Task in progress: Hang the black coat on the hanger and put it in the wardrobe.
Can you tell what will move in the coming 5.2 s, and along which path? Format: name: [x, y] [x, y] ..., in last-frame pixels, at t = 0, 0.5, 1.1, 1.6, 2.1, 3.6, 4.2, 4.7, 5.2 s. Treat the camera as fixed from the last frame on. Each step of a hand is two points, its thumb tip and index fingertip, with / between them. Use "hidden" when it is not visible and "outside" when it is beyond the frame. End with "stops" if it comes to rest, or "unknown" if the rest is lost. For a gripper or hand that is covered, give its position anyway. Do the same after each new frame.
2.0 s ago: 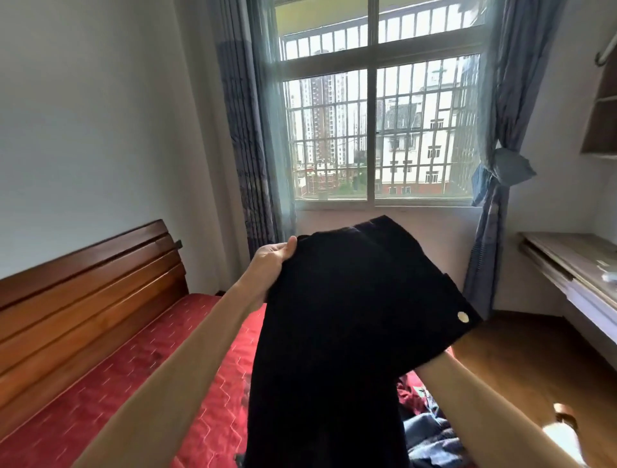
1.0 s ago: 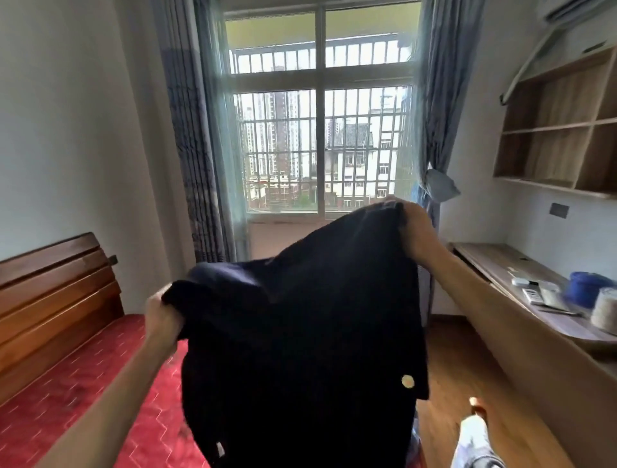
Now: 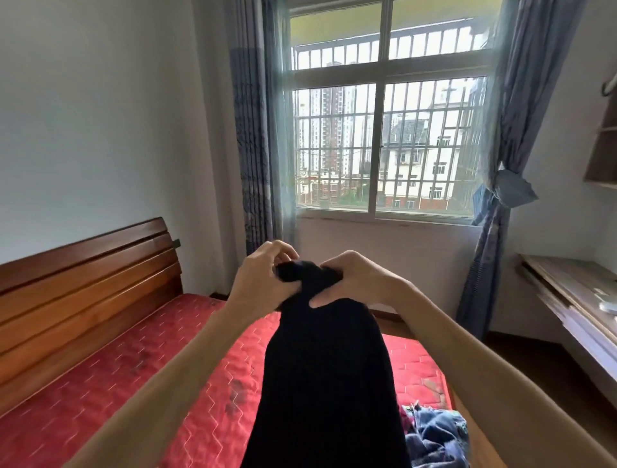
black coat: [326, 381] [337, 362] [297, 384] [250, 395] [267, 376] outside outside hidden hidden
left hand: [303, 276]/[296, 259] [290, 329]/[288, 338] [328, 279]/[322, 297] [283, 287]/[275, 305] [250, 315]/[236, 289] outside/[52, 438] unknown
right hand: [313, 301]/[319, 291] [381, 273]/[369, 256] [363, 344]/[356, 295] [288, 355]/[274, 310] [285, 240]/[281, 232] [468, 274]/[457, 258] [39, 401]/[62, 374] unknown

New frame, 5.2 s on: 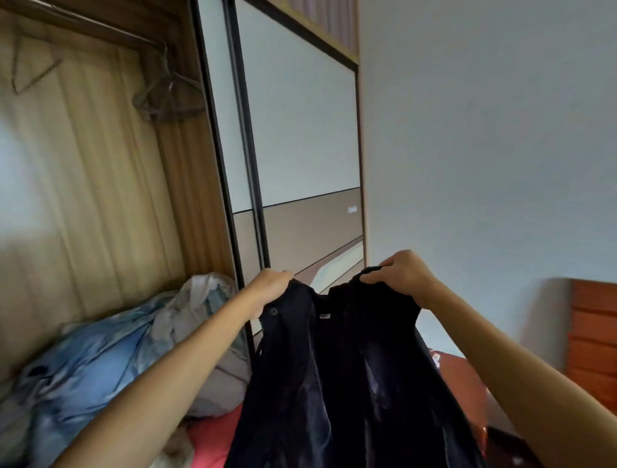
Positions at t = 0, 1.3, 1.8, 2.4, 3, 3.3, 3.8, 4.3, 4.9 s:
black coat: [347, 386] outside outside outside [83, 360] [139, 391] [252, 411] [330, 449] [346, 416]
blue wire hanger: hidden outside outside outside [75, 240] [137, 275] [259, 318] [357, 368] [374, 388]
left hand: [290, 276]/[291, 288] outside outside outside [46, 264]/[77, 277] [120, 296]/[128, 312] [243, 327]/[240, 345] [274, 364]/[276, 375] [321, 340]/[320, 349]
right hand: [363, 279]/[377, 288] [28, 99]/[20, 123] outside outside [159, 263]/[175, 284] [211, 297]/[233, 314] [266, 282]/[257, 294] [356, 342]/[355, 351] [363, 363]/[362, 375]

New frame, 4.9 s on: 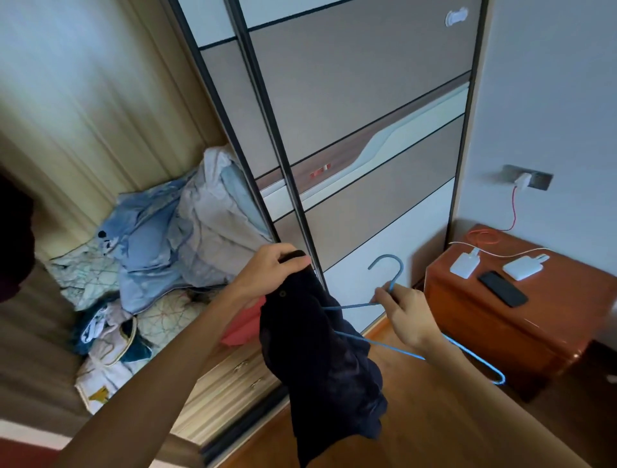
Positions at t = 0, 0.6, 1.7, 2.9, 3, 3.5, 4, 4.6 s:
black coat: [318, 362] [308, 363] [306, 360] [316, 342] [316, 341] [285, 299] [205, 267] [50, 161]
blue wire hanger: [386, 323] [356, 306] [364, 278] [312, 248] [303, 240] [228, 199] [121, 168] outside
left hand: [310, 257]/[305, 269] [320, 245]/[311, 258] [332, 282]/[309, 280] [310, 282]/[283, 284] [309, 274]/[282, 279] [224, 220]/[204, 234] [143, 191]/[117, 210] outside
right hand: [378, 289]/[371, 305] [353, 272]/[345, 268] [370, 358]/[371, 343] [332, 261]/[319, 248] [323, 258]/[309, 236] [344, 208]/[347, 172] [209, 183]/[215, 191] [19, 42]/[74, 88]

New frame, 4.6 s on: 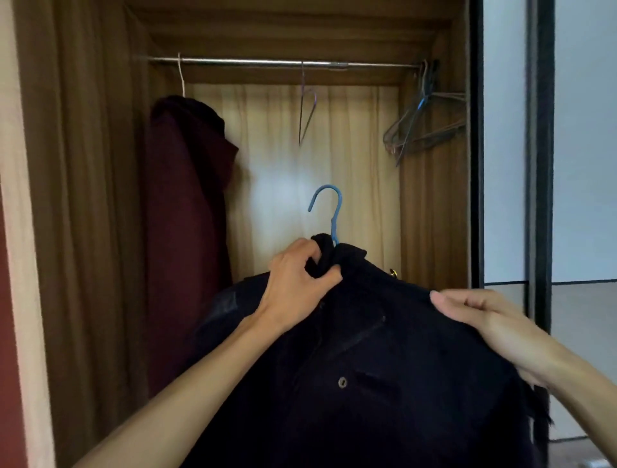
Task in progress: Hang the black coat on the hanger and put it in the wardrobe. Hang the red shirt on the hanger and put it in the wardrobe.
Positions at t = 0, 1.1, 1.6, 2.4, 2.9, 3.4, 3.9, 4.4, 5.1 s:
black coat: [357, 376] [266, 225] [259, 197] [248, 231] [241, 251] [289, 420] hidden hidden hidden
blue wire hanger: [335, 232] [246, 100] [241, 76] [223, 104] [223, 104] hidden hidden hidden hidden
left hand: [335, 265]/[313, 272] [237, 130]/[239, 136] [248, 122]/[243, 115] [258, 187]/[256, 169] [295, 262]/[297, 233] outside unknown
right hand: [427, 295]/[416, 320] [251, 122]/[261, 122] [240, 93]/[246, 91] [264, 131]/[270, 143] [333, 273]/[339, 264] outside unknown

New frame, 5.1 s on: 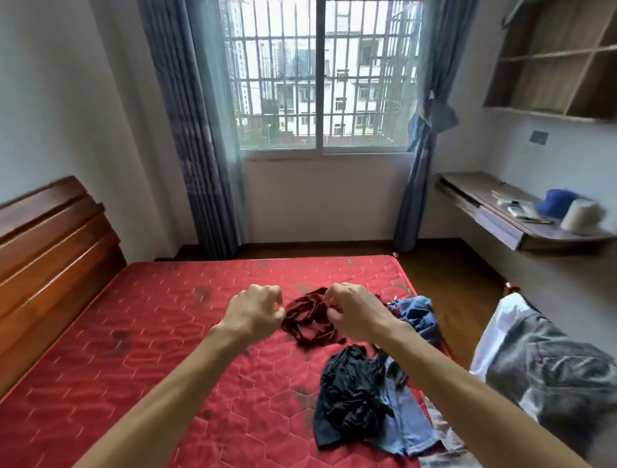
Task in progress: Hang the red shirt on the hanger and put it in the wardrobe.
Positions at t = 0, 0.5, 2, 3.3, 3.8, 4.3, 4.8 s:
dark red shirt: [313, 317] [313, 317] [313, 317] [337, 324] [351, 330] [370, 335] [394, 318]
left hand: [283, 304]/[281, 300] [394, 295]/[393, 294] [331, 330]/[329, 329] [332, 392]/[330, 385] [335, 372]/[342, 366] [371, 287]/[378, 281] [319, 224]/[320, 221]
right hand: [333, 307]/[329, 297] [443, 295]/[438, 290] [371, 342]/[368, 343] [362, 395]/[354, 391] [370, 369]/[368, 364] [355, 366]/[376, 328] [413, 287]/[406, 281]

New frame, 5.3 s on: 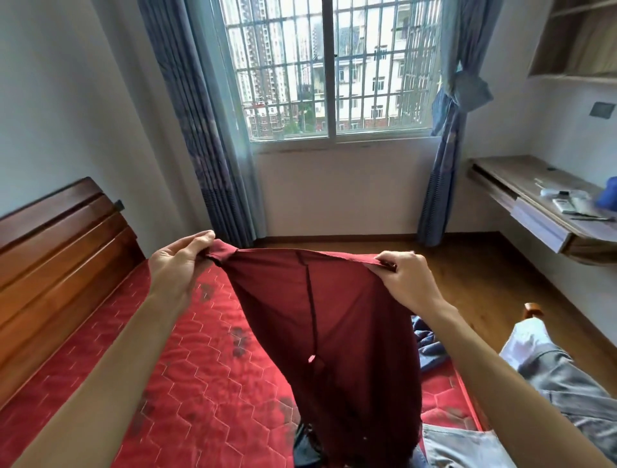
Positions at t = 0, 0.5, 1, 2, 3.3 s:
dark red shirt: [347, 347] [321, 361] [297, 394] [318, 374] [160, 416]
left hand: [213, 238]/[212, 235] [148, 232]/[146, 226] [234, 240]/[240, 222] [318, 316]/[325, 303] [84, 295]/[67, 284]
right hand: [365, 263]/[370, 267] [402, 347]/[419, 337] [306, 332]/[301, 341] [287, 421]/[261, 419] [162, 361]/[192, 361]

